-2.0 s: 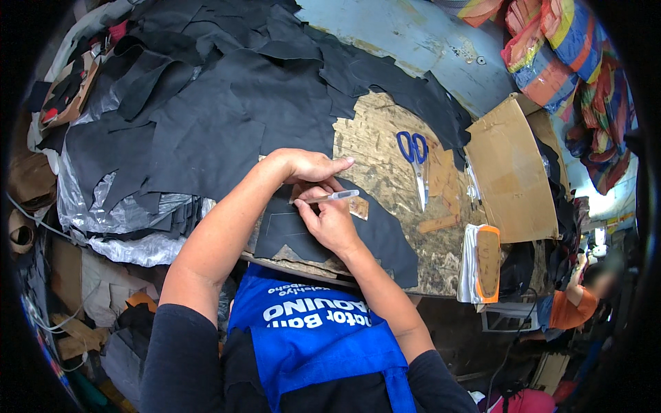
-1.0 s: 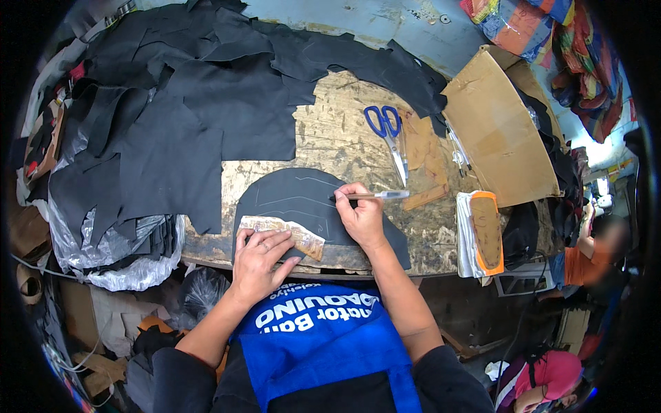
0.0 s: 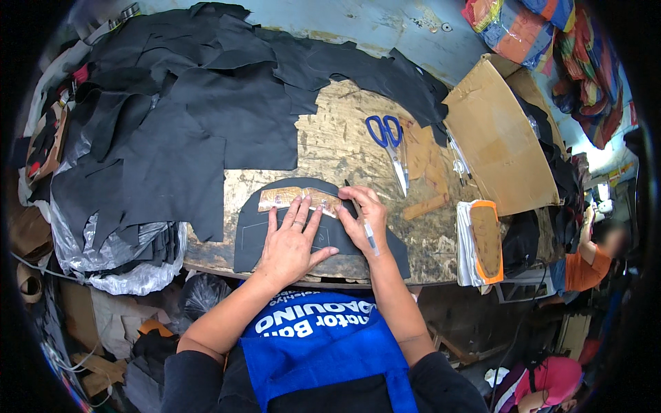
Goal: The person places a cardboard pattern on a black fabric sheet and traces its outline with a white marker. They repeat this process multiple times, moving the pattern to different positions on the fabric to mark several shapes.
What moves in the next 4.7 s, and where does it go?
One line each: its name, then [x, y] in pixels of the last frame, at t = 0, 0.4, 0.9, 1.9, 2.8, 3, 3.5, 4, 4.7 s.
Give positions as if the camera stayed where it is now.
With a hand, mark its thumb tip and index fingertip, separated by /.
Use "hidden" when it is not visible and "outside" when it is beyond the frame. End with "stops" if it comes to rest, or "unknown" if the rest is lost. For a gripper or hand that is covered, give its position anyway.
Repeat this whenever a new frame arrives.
clear white marker pen: [365, 222] [365, 217] [370, 215] [326, 168] [452, 257] [485, 254] [381, 264] [406, 254] [438, 188]
short cardboard strip pattern: [302, 198] [302, 198] [303, 197] [293, 196] [442, 202] [486, 221] [487, 239] stops
small rounded black fabric piece: [320, 227] [320, 227] [320, 227] [320, 227] [320, 227] [320, 227] [314, 222] [322, 210] [333, 70]
left hand: [335, 251]/[316, 208] [336, 249]/[314, 204] [338, 247]/[317, 205] [338, 247]/[318, 207] [306, 231]/[296, 209] [296, 227]/[282, 203] [259, 218]/[242, 208] [267, 202]/[257, 192] [278, 166]/[267, 136]
right hand: [341, 205]/[345, 190] [341, 204]/[345, 191] [345, 199]/[346, 187] [304, 176]/[308, 177] [443, 223]/[454, 221] [485, 231]/[495, 231] [371, 250]/[387, 242] [386, 228]/[396, 223] [430, 183]/[447, 176]

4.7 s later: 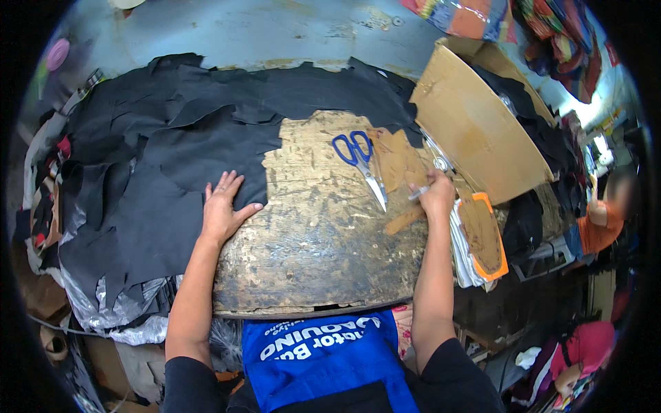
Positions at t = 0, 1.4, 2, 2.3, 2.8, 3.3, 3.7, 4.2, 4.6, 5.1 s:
clear white marker pen: [423, 190] [434, 237] [459, 209] [446, 230] [380, 251] [381, 246] [358, 282] [374, 292] [377, 286] [363, 269]
large black fabric sheet: [212, 160] [278, 241] [299, 233] [279, 237] [280, 237] [280, 237] [278, 241] [270, 267] [270, 263] [266, 238]
long curved cardboard pattern: [415, 167] [394, 165] [439, 122] [422, 172] [363, 208] [355, 211] [343, 215] stops
left hand: [257, 205]/[241, 178] [206, 228]/[209, 210] [233, 253]/[225, 232] [207, 245]/[193, 222] [351, 309]/[332, 268] [329, 335]/[324, 311] [327, 324]/[333, 308] [296, 290]/[286, 259] [286, 274]/[279, 247] [278, 244]/[262, 217]
right hand: [415, 187]/[431, 176] [388, 208]/[403, 192] [429, 164]/[437, 159] [421, 199]/[427, 194] [365, 222]/[365, 219] [365, 221]/[377, 211] [333, 267]/[345, 259] [323, 283]/[346, 259] [324, 275]/[346, 245] [318, 263]/[337, 236]

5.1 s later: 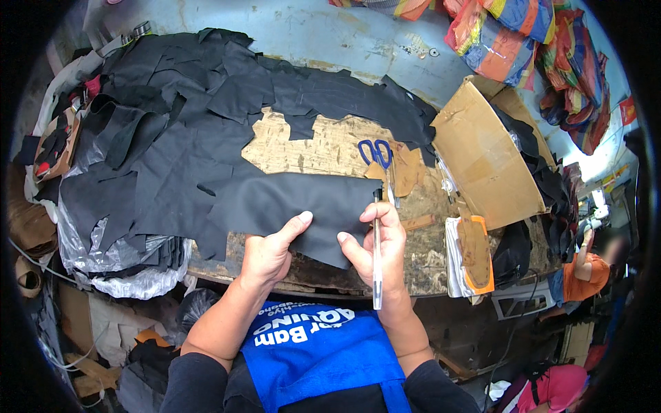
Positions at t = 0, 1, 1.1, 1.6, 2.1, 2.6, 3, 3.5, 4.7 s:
clear white marker pen: [377, 251] [428, 176] [429, 204] [382, 249] [382, 269] [371, 282] [363, 283] [363, 282] [269, 213]
large black fabric sheet: [294, 209] [317, 116] [313, 127] [289, 204] stops
long curved cardboard pattern: [376, 173] [376, 173] [376, 173] [377, 199] [305, 241] [290, 247] [294, 248] [293, 248] [318, 243]
left hand: [307, 214]/[295, 189] [303, 121]/[293, 105] [282, 155]/[272, 133] [259, 257]/[252, 238] [307, 306]/[304, 284] [331, 310]/[315, 262] [333, 306]/[322, 262] [328, 303]/[321, 262] [328, 311]/[326, 267]
right hand: [337, 240]/[360, 217] [381, 157]/[407, 136] [377, 184]/[397, 164] [377, 242]/[384, 230] [364, 242]/[360, 232] [355, 266]/[362, 254] [350, 269]/[355, 260] [353, 268]/[353, 260] [248, 230]/[254, 230]

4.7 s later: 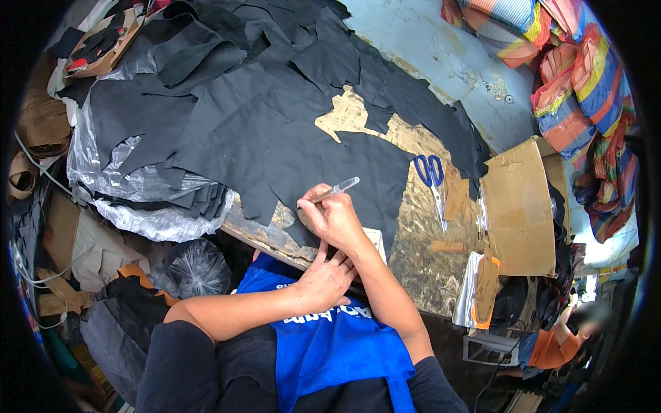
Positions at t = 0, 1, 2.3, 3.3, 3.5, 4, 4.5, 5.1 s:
clear white marker pen: [330, 192] [394, 222] [387, 263] [389, 268] [393, 267] [381, 252] [414, 278] [402, 264]
large black fabric sheet: [339, 178] [339, 178] [339, 178] [339, 178] [339, 178] [344, 190] [360, 217] [363, 210]
long curved cardboard pattern: [364, 236] [335, 228] [348, 235] [319, 277] [300, 262] [286, 164] [285, 200] [366, 227]
left hand: [346, 303]/[359, 261] [345, 301]/[359, 254] [330, 266]/[359, 214] [292, 281]/[303, 264] [273, 256]/[271, 245] [271, 156]/[264, 158] [276, 192]/[275, 183] [337, 226]/[342, 205]
right hand: [302, 202]/[307, 203] [366, 218]/[370, 222] [363, 258]/[364, 260] [363, 253]/[364, 255] [366, 251]/[365, 255] [383, 235]/[390, 232] [400, 255]/[411, 253] [382, 238]/[401, 228]

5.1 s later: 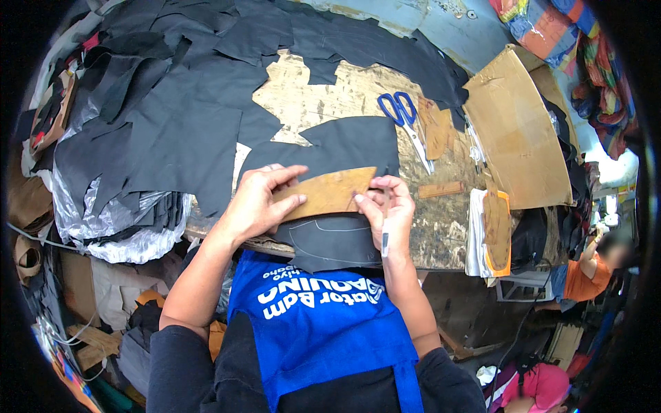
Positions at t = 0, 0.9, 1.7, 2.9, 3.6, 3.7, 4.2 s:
clear white marker pen: [386, 222] [371, 223] [427, 205] [382, 218] stops
long curved cardboard pattern: [322, 192] [309, 197] stops
left hand: [297, 199]/[298, 175] [327, 254]/[328, 215] [344, 268]/[330, 213] [334, 267]/[291, 191] [335, 266]/[318, 205] [336, 266]/[325, 211] [338, 269]/[330, 217]
right hand: [356, 199]/[375, 182] [351, 214]/[367, 198] [401, 184]/[399, 171] [359, 208]/[367, 185] stops

